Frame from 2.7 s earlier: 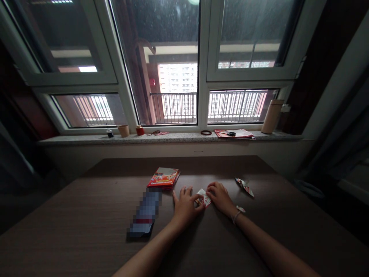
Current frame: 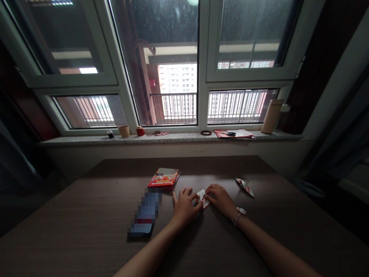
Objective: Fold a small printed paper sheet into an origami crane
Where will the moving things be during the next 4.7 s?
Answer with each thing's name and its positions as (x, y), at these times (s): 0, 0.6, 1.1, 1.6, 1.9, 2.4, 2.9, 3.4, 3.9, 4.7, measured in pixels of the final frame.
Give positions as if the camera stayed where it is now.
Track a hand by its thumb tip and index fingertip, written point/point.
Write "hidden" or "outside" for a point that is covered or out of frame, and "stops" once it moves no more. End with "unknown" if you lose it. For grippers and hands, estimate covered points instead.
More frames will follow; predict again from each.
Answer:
right hand: (206, 195)/(206, 197) (206, 195)/(206, 197) (205, 196)/(206, 197) (205, 196)/(206, 195) (206, 195)/(205, 193) (207, 193)/(205, 194) (208, 205)/(204, 204) (210, 201)/(206, 201) (212, 195)/(208, 193) (206, 193)/(207, 194)

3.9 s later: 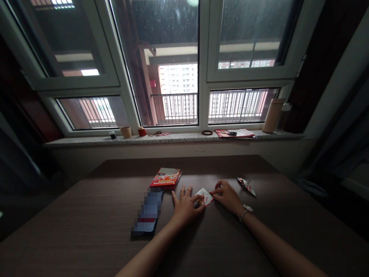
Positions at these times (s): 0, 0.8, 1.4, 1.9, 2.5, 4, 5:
right hand: (213, 194)/(210, 193) (208, 192)/(208, 194) (207, 197)/(207, 193) (207, 199)/(207, 195) (206, 204)/(206, 195) (210, 196)/(210, 197) (208, 202)/(204, 201)

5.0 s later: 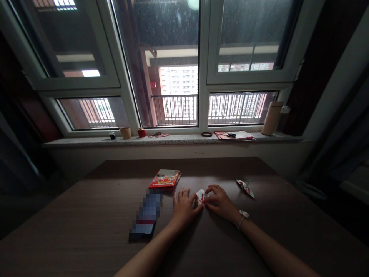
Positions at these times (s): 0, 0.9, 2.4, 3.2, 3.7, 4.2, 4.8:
right hand: (206, 204)/(203, 204) (208, 196)/(206, 195) (206, 197)/(206, 197) (204, 209)/(206, 198) (208, 199)/(203, 195) (207, 199)/(202, 198) (211, 200)/(199, 195)

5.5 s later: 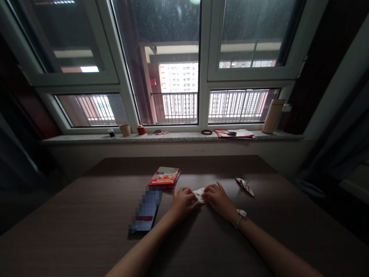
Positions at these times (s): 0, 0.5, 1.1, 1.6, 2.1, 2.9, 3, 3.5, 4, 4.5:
left hand: (200, 204)/(198, 203) (197, 200)/(198, 199) stops

